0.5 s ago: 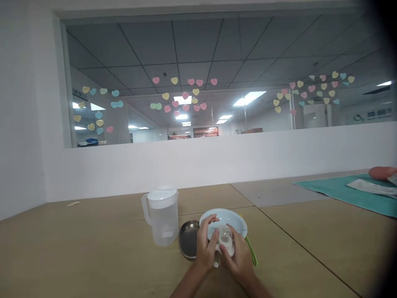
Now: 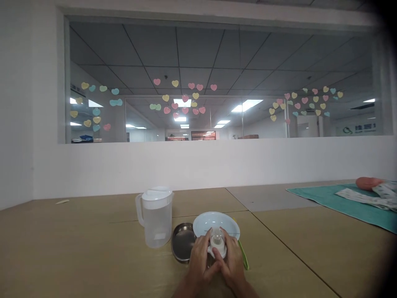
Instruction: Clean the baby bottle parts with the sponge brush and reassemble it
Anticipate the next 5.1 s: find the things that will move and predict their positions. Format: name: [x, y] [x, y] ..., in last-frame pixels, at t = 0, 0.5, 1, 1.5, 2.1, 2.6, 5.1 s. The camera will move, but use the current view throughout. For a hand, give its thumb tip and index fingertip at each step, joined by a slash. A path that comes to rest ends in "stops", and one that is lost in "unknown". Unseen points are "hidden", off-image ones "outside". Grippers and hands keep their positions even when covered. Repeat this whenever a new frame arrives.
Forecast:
baby bottle body with white handles: [216, 255] [217, 258] [219, 260] [221, 267] [223, 267] [219, 262] [227, 259]
clear dome bottle cap: [216, 234] [218, 237] [226, 236] [233, 242] [235, 238] [229, 240] hidden
white screw ring with nipple: [217, 243] [218, 246] [220, 249] [223, 255] [225, 254] [221, 252] [216, 245]
left hand: [220, 263]/[212, 231] [215, 269]/[212, 231] [218, 272]/[218, 236] [224, 276]/[223, 242] [224, 276]/[224, 243] [219, 272]/[220, 241] [277, 188]/[236, 116]
right hand: [216, 248]/[220, 229] [216, 249]/[221, 229] [224, 246]/[230, 229] [228, 250]/[236, 232] [233, 249]/[237, 230] [227, 249]/[232, 231] [231, 237]/[230, 226]

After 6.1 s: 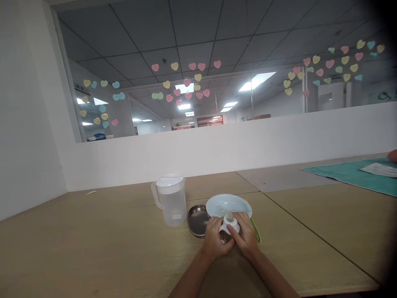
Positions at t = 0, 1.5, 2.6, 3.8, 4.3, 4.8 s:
white screw ring with nipple: [230, 222] [231, 223] [228, 222] [231, 210] [230, 212] [240, 205]
right hand: [230, 226]/[228, 217] [241, 221]/[238, 210] [227, 230]/[226, 217] [227, 214]/[228, 200] [225, 212]/[224, 206] [235, 205]/[236, 204]

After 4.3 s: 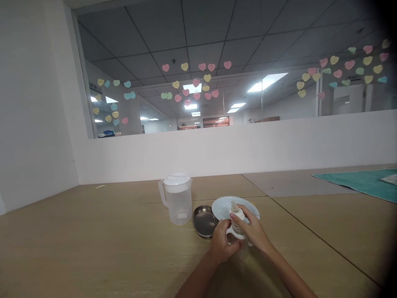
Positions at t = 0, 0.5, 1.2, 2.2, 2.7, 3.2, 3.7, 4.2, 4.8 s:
white screw ring with nipple: [237, 214] [247, 208] hidden hidden [242, 217] stops
clear straw insert with round disc: hidden [240, 225] [240, 225] [242, 220] [244, 200] [247, 209] hidden hidden hidden
translucent pitcher with white lid: [179, 199] [179, 199] [179, 199] [179, 199] [179, 199] [179, 199] [179, 199] [178, 199] [190, 198]
left hand: [243, 241]/[237, 223] [244, 242]/[238, 224] [243, 242]/[238, 224] [243, 242]/[237, 223] [243, 243]/[238, 224] [244, 245]/[238, 224] [174, 201]/[168, 197] [164, 195]/[163, 192] [187, 173]/[186, 176]
right hand: [233, 214]/[231, 208] [242, 207]/[243, 206] [246, 214]/[236, 206] [236, 222]/[232, 216] [240, 197]/[241, 193] [248, 205]/[247, 209] [266, 216]/[263, 217] stops

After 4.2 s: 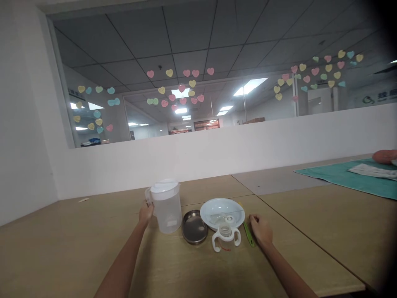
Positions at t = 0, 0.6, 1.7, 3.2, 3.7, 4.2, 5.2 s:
translucent pitcher with white lid: [167, 207] [178, 206] [194, 211] [164, 215] stops
yellow sponge brush with green handle: [246, 228] [246, 228] [246, 228] [244, 225] [243, 220] [244, 219] [244, 217]
left hand: [152, 204]/[151, 201] [174, 180]/[174, 183] [197, 179]/[193, 188] [138, 206]/[130, 203] [217, 210]/[218, 218] [218, 218]/[220, 221] [210, 217]/[210, 205]
right hand: [252, 216]/[249, 218] [251, 216]/[249, 219] [251, 217]/[248, 222] [243, 224]/[245, 224] [245, 225]/[245, 222] stops

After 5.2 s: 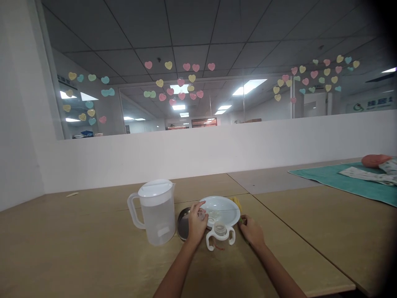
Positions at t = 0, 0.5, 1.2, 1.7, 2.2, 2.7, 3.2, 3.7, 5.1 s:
clear straw insert with round disc: [202, 212] [198, 205] [201, 207] [204, 211] stops
yellow sponge brush with green handle: [241, 216] [253, 202] [235, 207] [232, 212] [232, 209] [230, 213] [230, 213] [230, 212] [230, 207]
left hand: [205, 215]/[206, 203] [199, 203]/[187, 198] [207, 207]/[202, 203] [209, 212]/[208, 210] [206, 208]/[209, 212] [202, 206]/[208, 213] [203, 206]/[208, 211] [209, 210]/[210, 212] [205, 208]/[209, 213]
right hand: [242, 221]/[240, 219] [255, 211]/[255, 205] [240, 217]/[236, 211] [239, 216]/[237, 218] [238, 215]/[237, 215] [238, 219]/[236, 217] [238, 217]/[237, 218] [239, 217]/[238, 217] [239, 216]/[237, 210]

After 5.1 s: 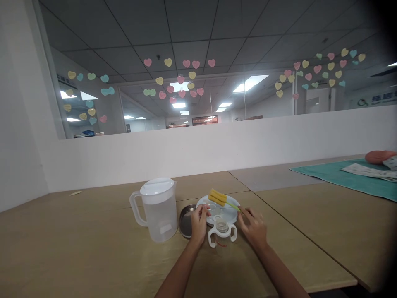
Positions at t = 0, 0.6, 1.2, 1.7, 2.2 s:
clear straw insert with round disc: [207, 207] [204, 206] [200, 199] [199, 199] [188, 196]
left hand: [206, 205]/[210, 210] [209, 207]/[209, 209] [202, 203]/[205, 205] [201, 202]/[202, 202] [190, 199]/[190, 199]

